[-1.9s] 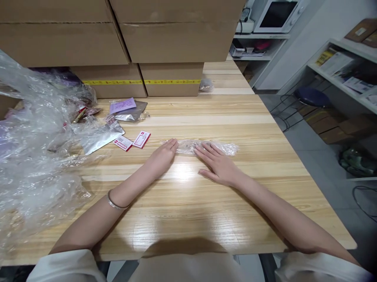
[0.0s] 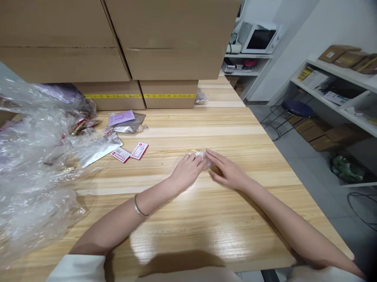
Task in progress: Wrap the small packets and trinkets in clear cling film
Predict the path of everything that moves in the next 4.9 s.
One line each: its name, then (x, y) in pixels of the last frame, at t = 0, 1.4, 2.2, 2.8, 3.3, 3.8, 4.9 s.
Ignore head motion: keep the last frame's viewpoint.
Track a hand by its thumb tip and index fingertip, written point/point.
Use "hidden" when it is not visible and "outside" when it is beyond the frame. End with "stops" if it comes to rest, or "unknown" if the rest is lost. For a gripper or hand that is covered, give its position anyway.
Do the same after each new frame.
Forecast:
small film-wrapped trinket bundle: (202, 157) (201, 100) stops
clear cling film sheet: hidden hidden (63, 141) (157, 163) (179, 145) (185, 142) (181, 152)
left hand: (201, 168)/(206, 159) (156, 157)/(161, 154) (86, 138)/(88, 140) (146, 141)/(158, 143) (161, 158)/(161, 157) (140, 144)/(136, 142) (119, 135)/(126, 124)
right hand: (211, 171)/(205, 153) (200, 95)/(197, 99) (176, 163)/(172, 150) (194, 168)/(171, 155) (193, 131)/(191, 135) (200, 136)/(200, 137) (182, 159)/(180, 146)

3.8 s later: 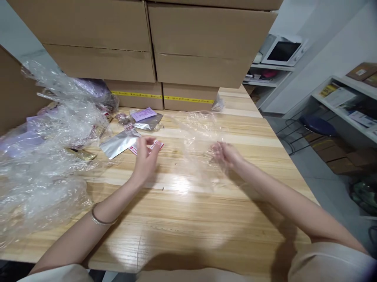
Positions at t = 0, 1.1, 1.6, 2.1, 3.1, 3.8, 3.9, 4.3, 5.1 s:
clear cling film sheet: (199, 145) (195, 154) (195, 154) (195, 154) (195, 154) (200, 150) (200, 149) (202, 147) (201, 155)
silver foil packet: (119, 143) (119, 143) (157, 146) (195, 148) (203, 160) (200, 157) (200, 157) (203, 157) (201, 164)
grey foil packet: (150, 123) (147, 121) (132, 139) (182, 131) hidden hidden hidden hidden hidden
left hand: (160, 141)/(155, 139) (138, 130)/(145, 121) (126, 150)/(122, 139) (175, 148)/(180, 138) (194, 173)/(196, 155) (176, 153)/(173, 163) (172, 154)/(169, 156) (187, 170)/(198, 155) (182, 157)/(180, 154)
right hand: (215, 141)/(215, 142) (195, 161)/(194, 148) (194, 161)/(193, 148) (198, 160)/(209, 135) (233, 199)/(217, 184) (217, 152)/(225, 160) (216, 152)/(225, 162) (221, 172)/(210, 155) (217, 161)/(223, 158)

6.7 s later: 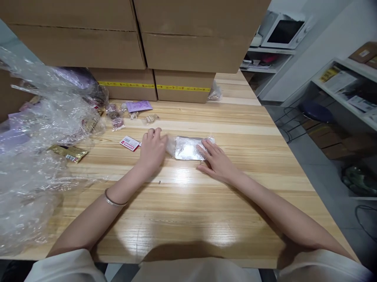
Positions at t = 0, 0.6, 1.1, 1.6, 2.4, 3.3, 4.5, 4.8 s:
clear cling film sheet: (190, 148) (194, 147) (226, 110) (225, 105) (224, 93) (224, 93) (224, 93) hidden
silver foil packet: (193, 149) (194, 148) (227, 111) (226, 107) (225, 94) (225, 94) (225, 94) hidden
clear cling film sheet: hidden hidden hidden hidden (185, 142) (183, 145) (180, 151) (180, 151)
left hand: (165, 143)/(169, 136) (196, 160)/(200, 144) (185, 130)/(186, 123) (150, 138)/(150, 131) (176, 133)/(181, 136) (186, 143)/(179, 132) (143, 145)/(140, 138) (153, 146)/(145, 141)
right hand: (197, 167)/(197, 147) (202, 161)/(205, 137) (233, 117)/(234, 116) unknown

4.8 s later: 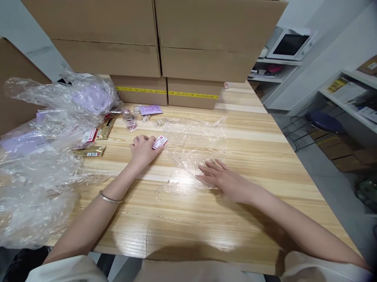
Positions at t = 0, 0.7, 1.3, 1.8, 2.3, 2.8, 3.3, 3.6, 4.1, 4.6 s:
clear cling film sheet: (191, 153) (191, 153) (191, 153) (191, 153) (192, 146) (190, 148) (191, 144) (194, 150) (191, 149) (195, 154)
red and white sachet: (160, 143) (137, 153) (186, 153) (199, 166) (197, 162) (196, 162) (196, 155) (196, 161) (195, 157) (194, 154)
left hand: (164, 147)/(155, 142) (142, 161)/(138, 147) (180, 158)/(186, 150) (195, 198)/(199, 171) (173, 156)/(175, 150) (182, 166)/(190, 161) (184, 166)/(188, 159) (179, 155)/(182, 156) (171, 158)/(176, 155) (176, 162)/(179, 151)
right hand: (218, 190)/(197, 176) (212, 187)/(200, 173) (206, 187)/(199, 184) (219, 188)/(207, 186) (208, 151)/(208, 151) (213, 167)/(204, 160) (210, 163)/(206, 154) (212, 158)/(207, 157) (214, 165)/(205, 159) (213, 163)/(211, 151)

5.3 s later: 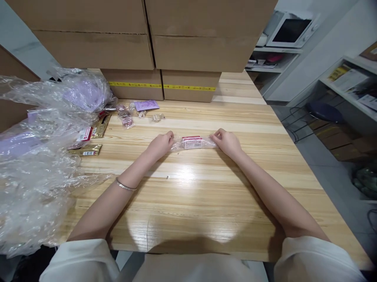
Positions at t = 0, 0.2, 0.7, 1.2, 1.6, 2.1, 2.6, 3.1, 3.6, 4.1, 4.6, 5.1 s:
clear cling film sheet: (193, 143) (192, 140) (188, 140) (189, 140) (184, 140) (168, 143) (195, 136) (186, 140) (200, 121) (218, 97) stops
red and white sachet: (192, 142) (192, 139) (195, 140) (195, 141) (196, 139) (183, 141) (195, 139) (187, 142) (200, 121) (217, 97) stops
clear cling film sheet: hidden hidden hidden hidden hidden hidden hidden hidden hidden (79, 86) (77, 91) (159, 114)
stack of purple packets: hidden hidden hidden hidden hidden hidden hidden hidden hidden (78, 92) (82, 92) (163, 146)
left hand: (172, 139)/(174, 139) (173, 135)/(177, 130) (199, 156)/(195, 138) (190, 146)/(195, 138) (188, 145)/(194, 137) (181, 161)/(177, 159) (196, 152)/(194, 135) (187, 152)/(195, 145) (159, 137)/(162, 134) (138, 126)/(138, 118) (103, 112)/(100, 103) (158, 128)/(167, 121)
right hand: (211, 135)/(214, 137) (212, 131)/(215, 130) (211, 135)/(214, 136) (220, 137)/(224, 135) (202, 134)/(201, 141) (189, 146)/(183, 135) (190, 142)/(187, 134) (190, 155)/(182, 136) (205, 123)/(203, 120) (224, 97)/(230, 98) (213, 134)/(218, 124) (194, 141)/(196, 118)

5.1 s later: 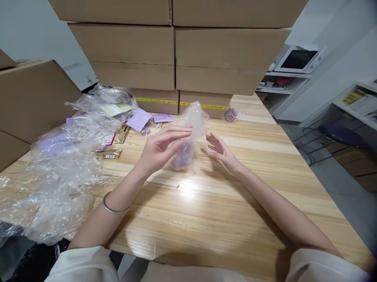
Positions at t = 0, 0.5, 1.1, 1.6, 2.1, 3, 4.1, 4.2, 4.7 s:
clear cling film sheet: (190, 129) (197, 146) (193, 143) (195, 155) (197, 162) (200, 175) (201, 172) (201, 169) (203, 154)
stack of purple packets: (182, 155) (203, 176) (204, 177) (200, 171) (226, 186) (208, 163) (208, 168) stops
left hand: (182, 139)/(190, 134) (174, 131)/(171, 123) (172, 139)/(175, 135) (170, 148)/(171, 132) unknown
right hand: (208, 153)/(209, 132) (215, 144)/(211, 143) (214, 176)/(197, 155) (208, 173)/(196, 167) (239, 190)/(221, 180) (206, 176)/(200, 161) (249, 186)/(244, 186) (247, 178)/(242, 178) (245, 146)/(246, 151)

